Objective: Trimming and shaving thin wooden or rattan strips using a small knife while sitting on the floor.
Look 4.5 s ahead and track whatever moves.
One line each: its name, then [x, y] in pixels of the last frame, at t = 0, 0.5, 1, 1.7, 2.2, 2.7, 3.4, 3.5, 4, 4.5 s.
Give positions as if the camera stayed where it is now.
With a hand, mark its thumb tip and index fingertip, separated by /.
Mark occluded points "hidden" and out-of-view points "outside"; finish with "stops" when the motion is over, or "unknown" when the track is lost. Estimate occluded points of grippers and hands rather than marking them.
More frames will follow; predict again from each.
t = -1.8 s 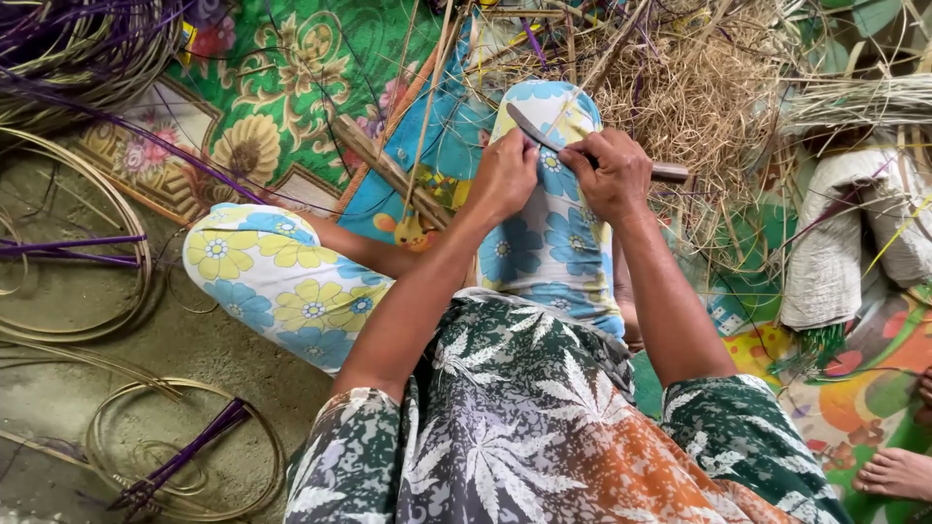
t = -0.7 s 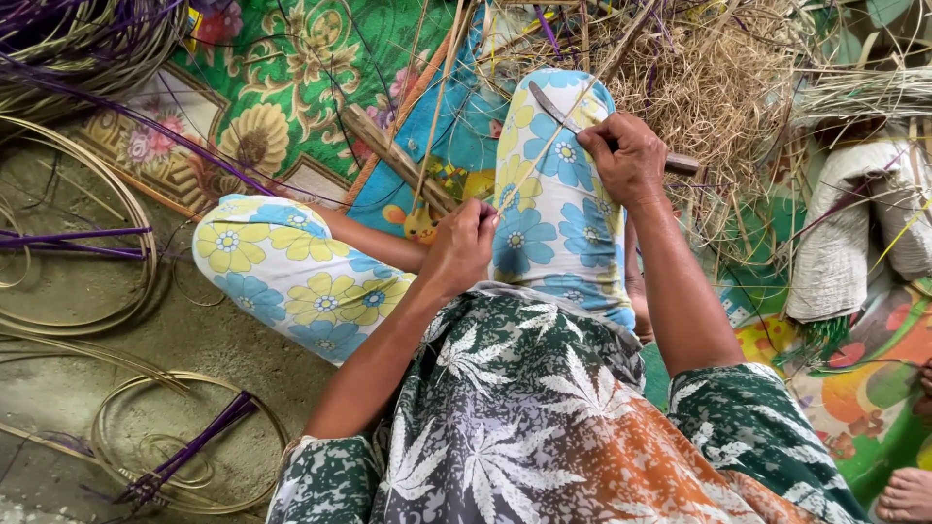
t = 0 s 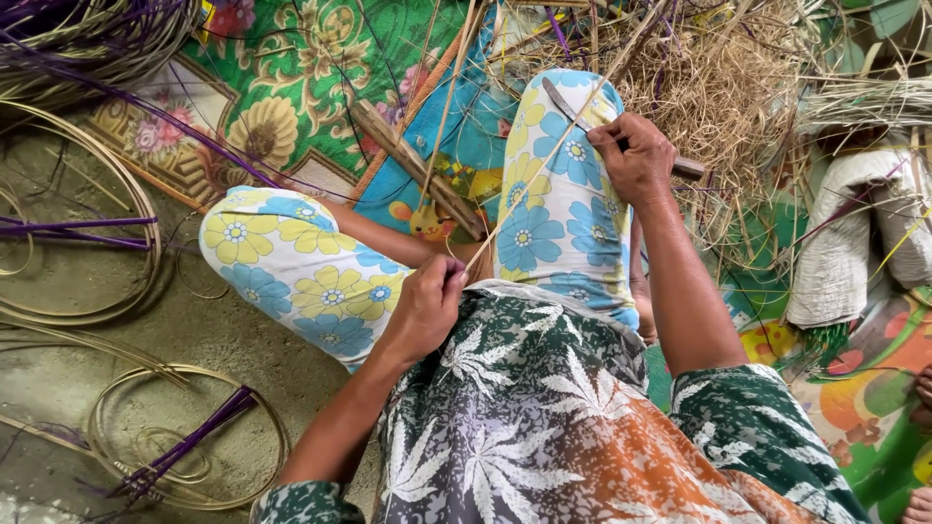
small knife with wooden handle: [613, 141] [616, 138] [622, 132] [689, 92] [668, 96] [793, 124] [757, 128] [730, 117] [693, 94] [609, 133]
thin rattan strip: [546, 160] [520, 202] [479, 252] [432, 162] [567, 168] [652, 229] [621, 213] [599, 193] [590, 143] [573, 96]
left hand: [464, 274]/[462, 273] [419, 340]/[421, 339] [366, 398]/[371, 395] [396, 311]/[404, 306] [493, 257]/[494, 257] [611, 153]/[618, 127] [551, 86]/[545, 74] [589, 165]/[583, 144] [537, 193]/[531, 184] [544, 121]/[545, 119]
right hand: [586, 131]/[606, 138] [589, 127]/[604, 130] [600, 124]/[612, 128] [689, 55]/[660, 71] [641, 68]/[649, 74] [799, 92]/[784, 88] [746, 97]/[755, 113] [718, 82]/[726, 98] [687, 50]/[684, 76] [585, 123]/[593, 116]

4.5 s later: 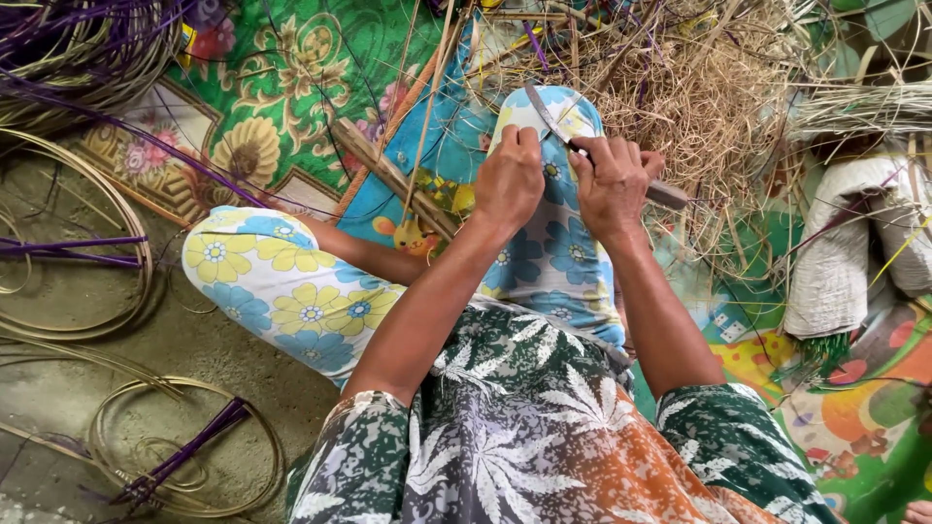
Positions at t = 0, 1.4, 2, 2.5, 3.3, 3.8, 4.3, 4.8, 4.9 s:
thin rattan strip: [556, 122] [559, 136] [547, 156] [523, 187] [486, 237] [462, 257] [508, 205] [568, 120] [568, 124]
left hand: [528, 146]/[530, 144] [515, 178]/[515, 178] [499, 209]/[496, 211] [475, 242]/[469, 246] [413, 323]/[414, 325] [371, 372]/[371, 372] [434, 306]/[433, 288] [527, 158]/[530, 159] [523, 162]/[528, 164]
right hand: [569, 149]/[577, 141] [564, 142]/[578, 145] [567, 141]/[580, 144] [565, 140]/[578, 144] [567, 137]/[581, 142] [584, 124]/[588, 140] [569, 144]/[576, 145] stops

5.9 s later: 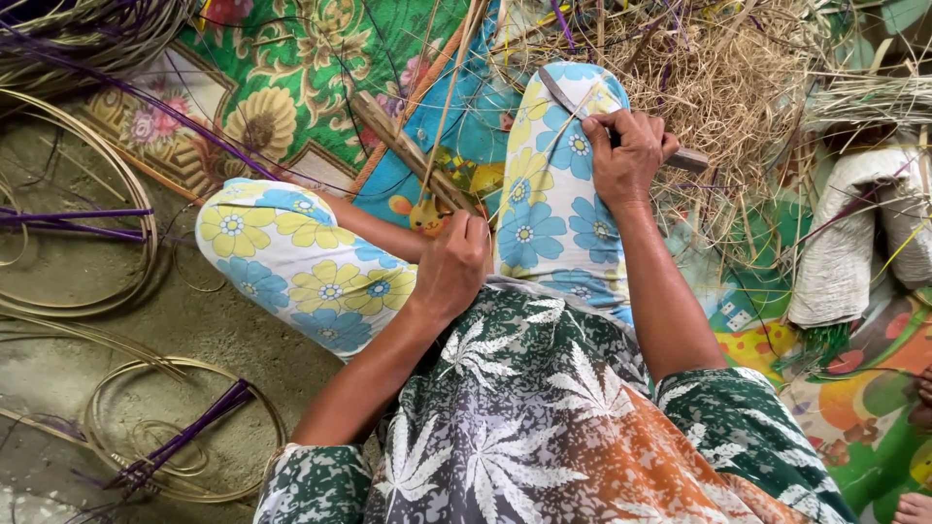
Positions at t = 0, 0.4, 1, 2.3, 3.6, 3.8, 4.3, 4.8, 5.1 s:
thin rattan strip: [536, 167] [504, 204] [539, 159] [551, 154] [551, 129] [542, 139] [616, 76] [589, 102] [575, 120]
left hand: [479, 228]/[479, 232] [446, 273]/[442, 277] [487, 231]/[482, 230] [504, 201]/[502, 205] [466, 219]/[465, 220] [435, 236]/[437, 234] [548, 142]/[551, 143] [511, 181]/[516, 182] [489, 209]/[493, 207]

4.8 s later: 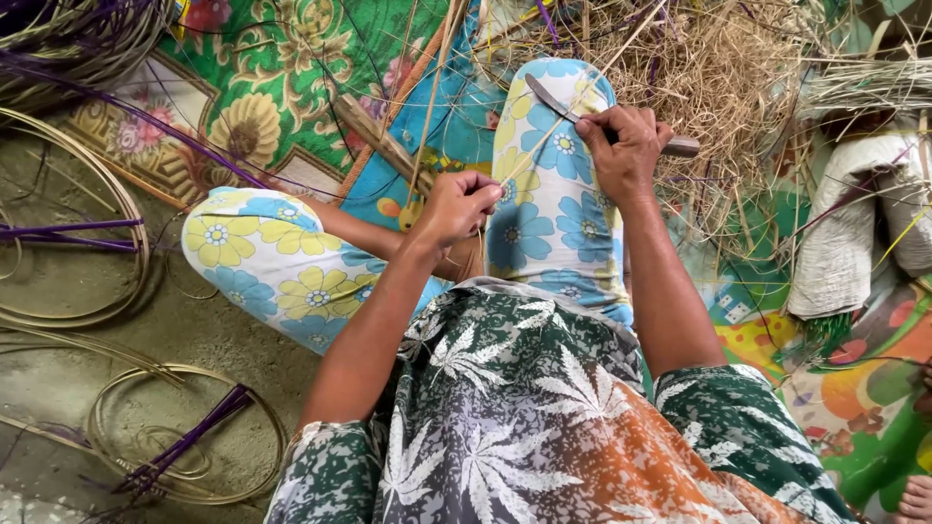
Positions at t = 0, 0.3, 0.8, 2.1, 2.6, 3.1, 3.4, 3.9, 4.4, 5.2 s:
thin rattan strip: [569, 109] [555, 127] [524, 169] [572, 87] [578, 88] [577, 88] [565, 104] [539, 149] [509, 189] [477, 231]
left hand: [495, 191]/[499, 191] [473, 219]/[478, 217] [436, 271]/[443, 268] [535, 135]/[532, 134] [510, 160]/[522, 151] [517, 154]/[529, 149] [508, 170]/[520, 164] [471, 219]/[481, 216] [456, 257]/[451, 262] [388, 351]/[388, 351]

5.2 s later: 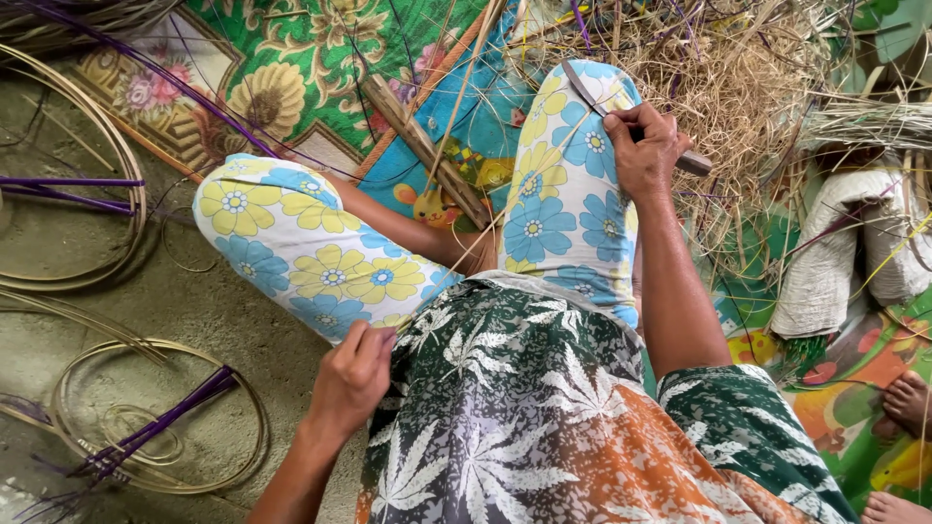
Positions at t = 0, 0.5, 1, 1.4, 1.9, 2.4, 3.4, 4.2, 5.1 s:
small knife with wooden handle: [628, 128] [671, 103] [621, 146] [624, 140] [625, 133] [625, 128] [624, 120] [718, 81] [618, 150]
thin rattan strip: [492, 226] [526, 126] [621, 77] [610, 90] [575, 135] [504, 212] [408, 209] [492, 188] [618, 73]
left hand: [390, 337]/[390, 337] [455, 252]/[458, 250] [569, 142]/[568, 145] [551, 169]/[553, 168] [487, 239]/[489, 233] [390, 340]/[397, 337] [578, 146]/[571, 146] [416, 248]/[425, 246] [558, 134]/[551, 143]
right hand: [602, 114]/[613, 116] [666, 101]/[667, 108] [592, 131]/[604, 133] [594, 124]/[609, 129] [595, 116]/[613, 124] [597, 111]/[614, 119] [634, 122]/[616, 117] [731, 47]/[724, 55] [585, 140]/[594, 141]

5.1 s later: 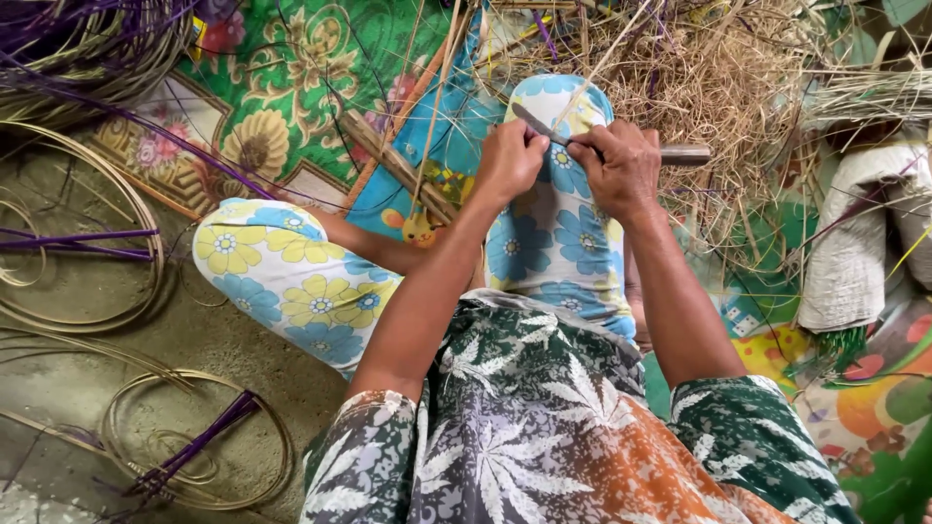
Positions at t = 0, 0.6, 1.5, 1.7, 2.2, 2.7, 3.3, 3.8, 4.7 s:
small knife with wooden handle: [604, 150] [607, 137] [612, 142] [611, 141] [614, 137] [612, 138] [613, 135] [617, 132] [576, 172]
thin rattan strip: [594, 73] [580, 91] [589, 87] [581, 96] [562, 128] [535, 166] [501, 223] [417, 344] [347, 234]
left hand: [543, 141]/[538, 150] [524, 166]/[524, 176] [537, 164]/[537, 173] [526, 174]/[528, 185] [494, 218]/[498, 225] [449, 293]/[452, 298] [399, 384]/[405, 380] [292, 478]/[300, 480] [536, 156]/[524, 162]
right hand: [569, 144]/[578, 143] [576, 126]/[588, 137] [577, 133]/[594, 137] [577, 133]/[595, 137] [584, 125]/[596, 137] [582, 129]/[595, 141] [584, 124]/[597, 138] [590, 121]/[602, 132] [549, 145]/[546, 150]

